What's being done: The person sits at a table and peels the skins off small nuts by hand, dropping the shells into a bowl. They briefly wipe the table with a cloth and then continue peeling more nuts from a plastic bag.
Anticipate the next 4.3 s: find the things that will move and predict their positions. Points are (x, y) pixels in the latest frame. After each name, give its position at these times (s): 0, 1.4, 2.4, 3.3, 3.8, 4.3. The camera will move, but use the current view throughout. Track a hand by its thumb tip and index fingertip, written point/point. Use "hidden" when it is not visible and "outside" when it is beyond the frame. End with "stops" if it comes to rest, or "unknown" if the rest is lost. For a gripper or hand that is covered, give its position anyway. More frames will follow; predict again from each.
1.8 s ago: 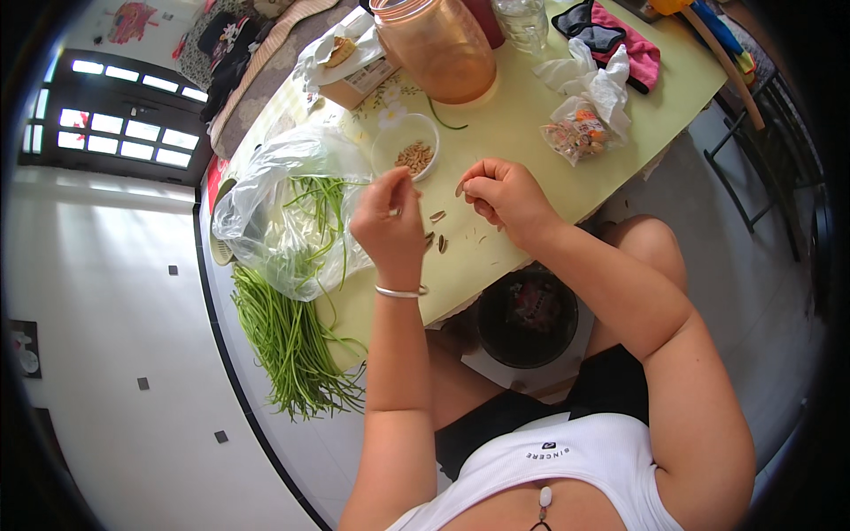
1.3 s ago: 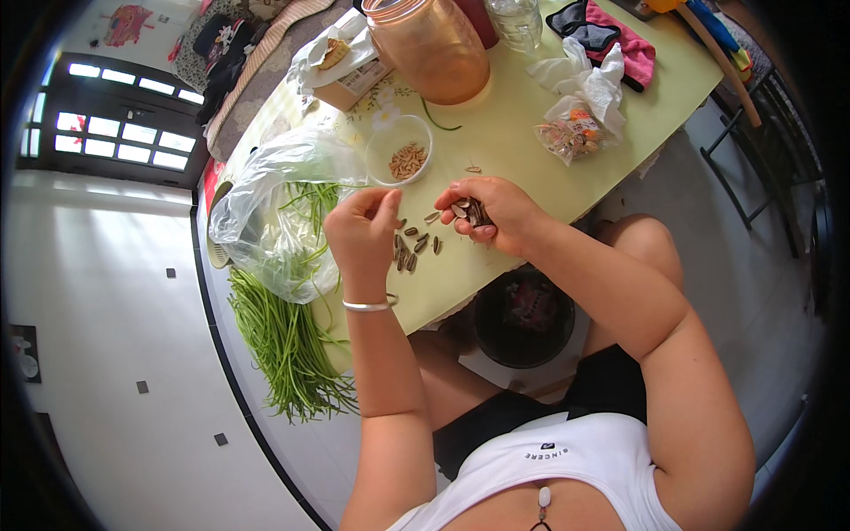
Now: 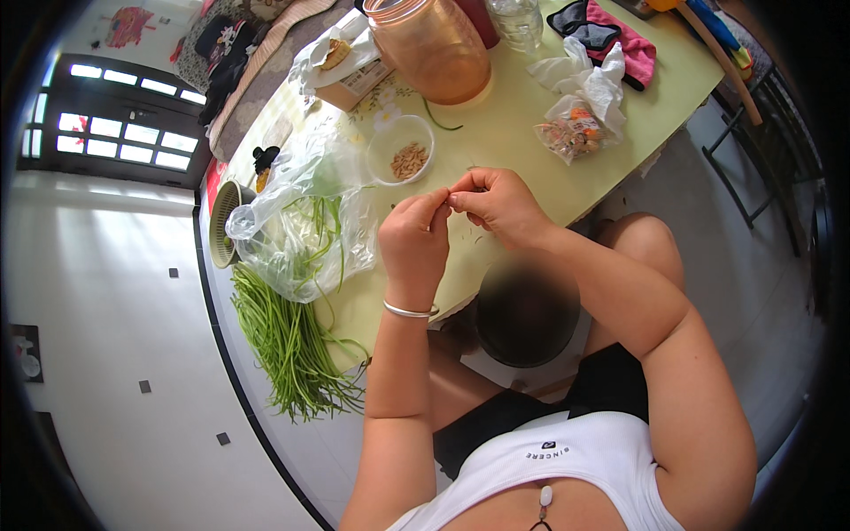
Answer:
handful of sunflower seed shells: (481, 189) hidden (477, 210) (480, 191) (479, 190) (480, 182)
striped sunflower seed: hidden hidden (402, 222) (450, 198) stops
left hand: (445, 202)/(444, 190) (422, 191)/(416, 183) (391, 215)/(393, 209) (448, 200)/(447, 190) (450, 205)/(449, 197) (443, 204)/(441, 191)
right hand: (453, 198)/(451, 201) (462, 184)/(461, 185) (457, 188)/(453, 199) (454, 196)/(453, 201) (455, 202)/(456, 204) (455, 194)/(457, 195)

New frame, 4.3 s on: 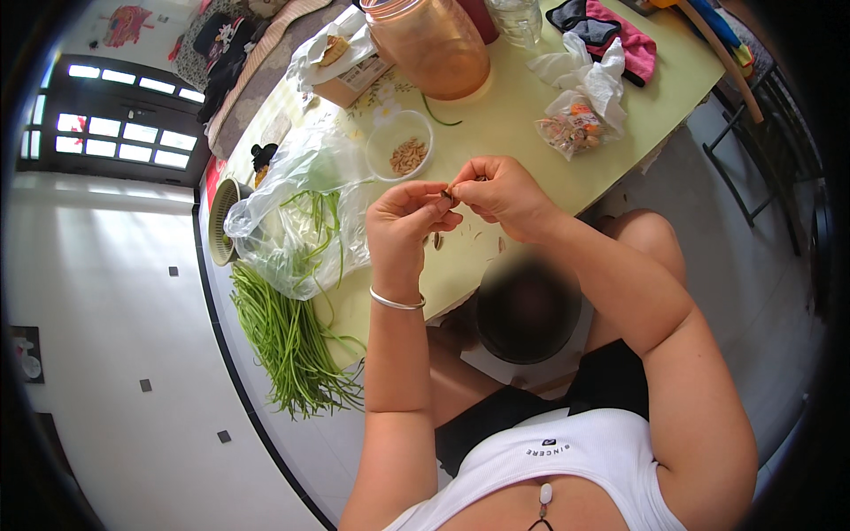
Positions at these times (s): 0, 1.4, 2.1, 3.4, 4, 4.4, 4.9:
handful of sunflower seed shells: (481, 178) (479, 181) (479, 201) hidden hidden (482, 200) (477, 183)
striped sunflower seed: hidden hidden (400, 221) (448, 195) stops
left hand: (443, 199)/(441, 186) (446, 200)/(443, 186) (373, 176)/(370, 164) (451, 203)/(445, 190) (452, 205)/(448, 192) (440, 201)/(437, 182) (444, 203)/(443, 189)

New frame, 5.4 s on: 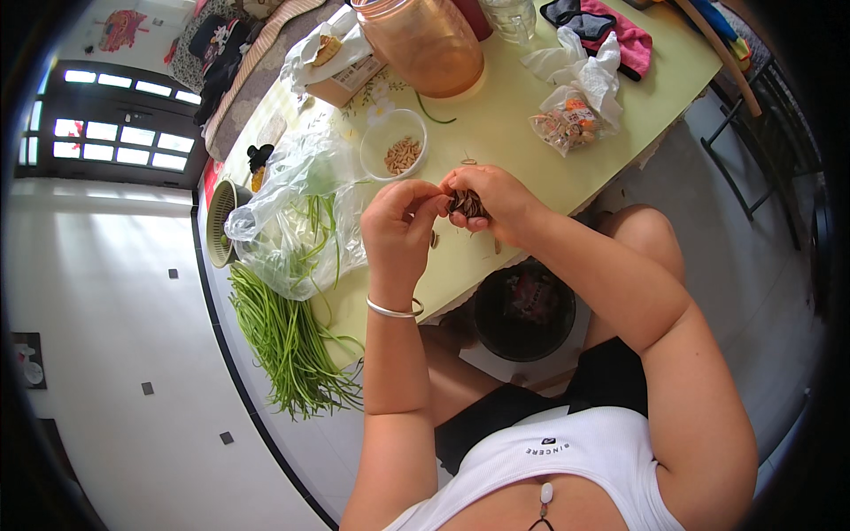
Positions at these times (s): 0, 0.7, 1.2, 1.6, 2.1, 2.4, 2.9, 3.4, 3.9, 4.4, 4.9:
handful of sunflower seed shells: (467, 203) (473, 196) (464, 188) (469, 188) (468, 190) (467, 191) (472, 180) (470, 181) hidden hidden hidden
striped sunflower seed: hidden (406, 225) (430, 196) (439, 198) (435, 196) (436, 202) (427, 199) (435, 190) (438, 188) hidden hidden
left hand: (440, 197)/(434, 193) (393, 222)/(392, 213) (428, 205)/(426, 187) (433, 209)/(429, 192) (429, 206)/(423, 193) (439, 208)/(433, 195) (423, 204)/(420, 189) (432, 201)/(428, 190) (435, 199)/(430, 190) (394, 201)/(388, 196) (405, 209)/(402, 205)
right hand: (452, 185)/(448, 192) (451, 170)/(454, 186) (441, 197)/(438, 202) (444, 200)/(444, 203) (443, 195)/(443, 200) (446, 203)/(448, 207) (452, 191)/(444, 189) (439, 191)/(441, 195) (443, 182)/(446, 186) (445, 181)/(443, 188) (442, 194)/(441, 197)

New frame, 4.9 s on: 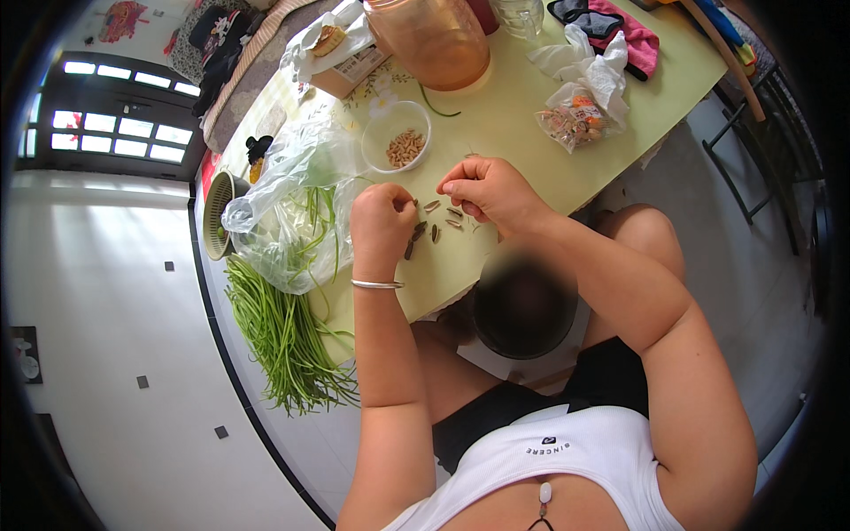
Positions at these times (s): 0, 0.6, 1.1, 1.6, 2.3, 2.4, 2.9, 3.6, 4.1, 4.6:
striped sunflower seed: (421, 226) (421, 226) (421, 226) (420, 226) (445, 190) (441, 192) (441, 190) (440, 188) (449, 178) hidden
left hand: (408, 202)/(405, 198) (411, 206)/(408, 199) (380, 177)/(377, 168) (408, 231)/(404, 224) (437, 197)/(436, 187) (441, 195)/(439, 186) (447, 194)/(449, 187) (441, 194)/(434, 182) (395, 174)/(392, 163) (376, 168)/(372, 152)
right hand: (446, 188)/(445, 191) (448, 194)/(446, 199) (446, 191)/(442, 194) (453, 183)/(446, 187) (447, 194)/(447, 199) (449, 191)/(447, 196) (454, 189)/(453, 191) (451, 188)/(450, 192) (457, 173)/(453, 175) (464, 173)/(451, 175)

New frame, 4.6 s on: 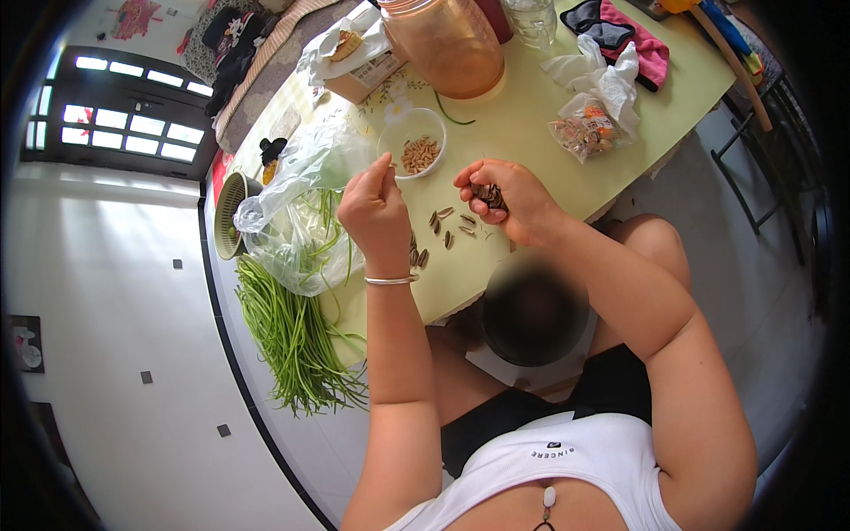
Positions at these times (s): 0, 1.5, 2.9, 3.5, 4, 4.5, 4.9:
left hand: (390, 173)/(387, 158) (449, 198)/(446, 190) (457, 200)/(455, 192) (453, 195)/(440, 187) (452, 197)/(449, 192) (443, 194)/(445, 189) (446, 203)/(443, 192)
right hand: (477, 180)/(464, 183) (461, 195)/(458, 199) (464, 193)/(467, 195) (463, 189)/(461, 190) (465, 196)/(465, 200) (463, 190)/(462, 192) (466, 181)/(467, 184)

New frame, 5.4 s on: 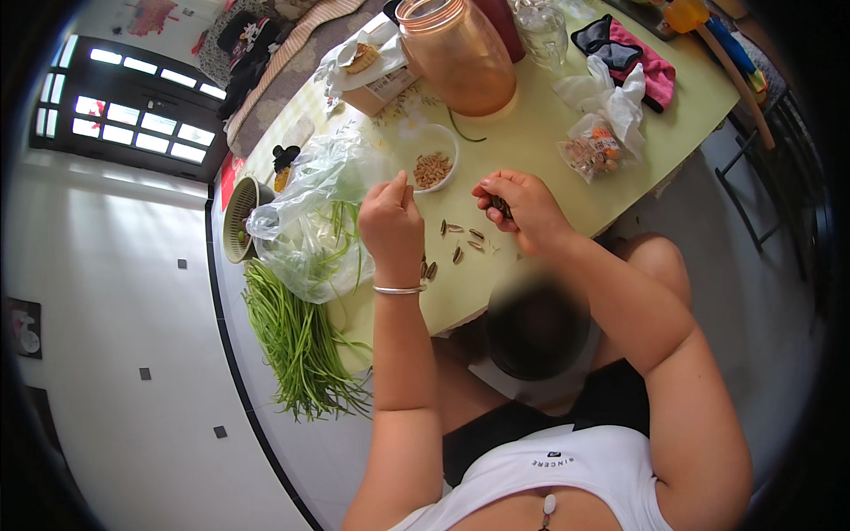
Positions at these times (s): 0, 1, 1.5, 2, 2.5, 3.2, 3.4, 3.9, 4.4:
striped sunflower seed: (458, 255) (466, 205) (466, 207) (465, 208) (476, 195) hidden hidden hidden hidden
striped sunflower seed: hidden hidden hidden hidden hidden hidden (421, 248) (444, 226) (468, 210)
left hand: (411, 188)/(408, 179) (459, 207)/(459, 195) (469, 215)/(469, 201) (466, 214)/(460, 200) (422, 194)/(419, 186) (439, 201)/(437, 197) (421, 237)/(415, 232) (437, 233)/(435, 224) (468, 217)/(468, 203)
right hand: (486, 180)/(482, 193) (471, 206)/(470, 209) (472, 211)/(473, 212) (472, 209)/(472, 208) (484, 192)/(480, 189) (481, 188)/(471, 203) (474, 192)/(471, 209) (466, 221)/(466, 223) (472, 209)/(473, 212)

